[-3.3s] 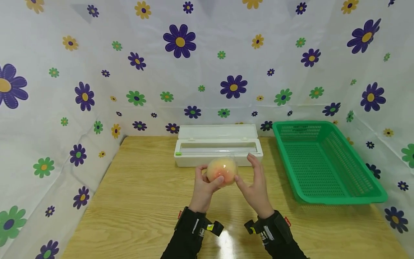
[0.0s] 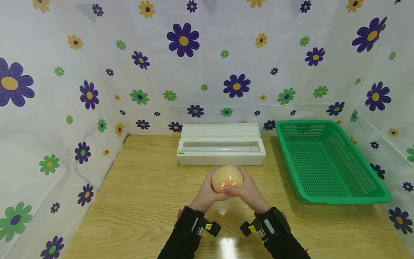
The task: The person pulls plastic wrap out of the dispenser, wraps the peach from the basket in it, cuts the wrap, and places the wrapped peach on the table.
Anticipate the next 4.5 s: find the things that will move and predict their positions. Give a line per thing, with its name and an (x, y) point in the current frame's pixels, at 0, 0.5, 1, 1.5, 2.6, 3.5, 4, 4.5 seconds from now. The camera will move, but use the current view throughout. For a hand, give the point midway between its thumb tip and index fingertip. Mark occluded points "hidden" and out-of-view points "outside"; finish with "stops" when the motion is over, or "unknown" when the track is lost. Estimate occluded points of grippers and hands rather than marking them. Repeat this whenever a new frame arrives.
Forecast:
plastic-wrapped peach: (227, 180) (230, 182) (229, 187) (227, 178) (235, 173) (232, 177) (229, 182) (229, 187)
left hand: (221, 178) (220, 170) (215, 169) (214, 169) (218, 169) (217, 169) (213, 176) (213, 183)
right hand: (218, 173) (224, 168) (222, 170) (226, 161) (238, 160) (235, 164) (228, 174) (227, 178)

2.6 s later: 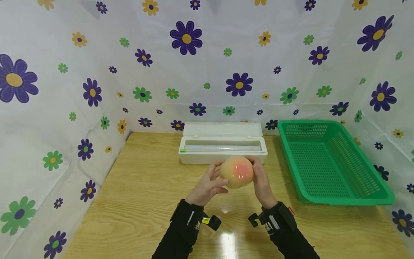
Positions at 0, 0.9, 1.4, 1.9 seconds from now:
plastic-wrapped peach: (236, 172) (233, 176) (231, 181) (230, 185)
left hand: (219, 167) (218, 168) (214, 175) (214, 181)
right hand: (240, 159) (236, 163) (230, 172) (228, 177)

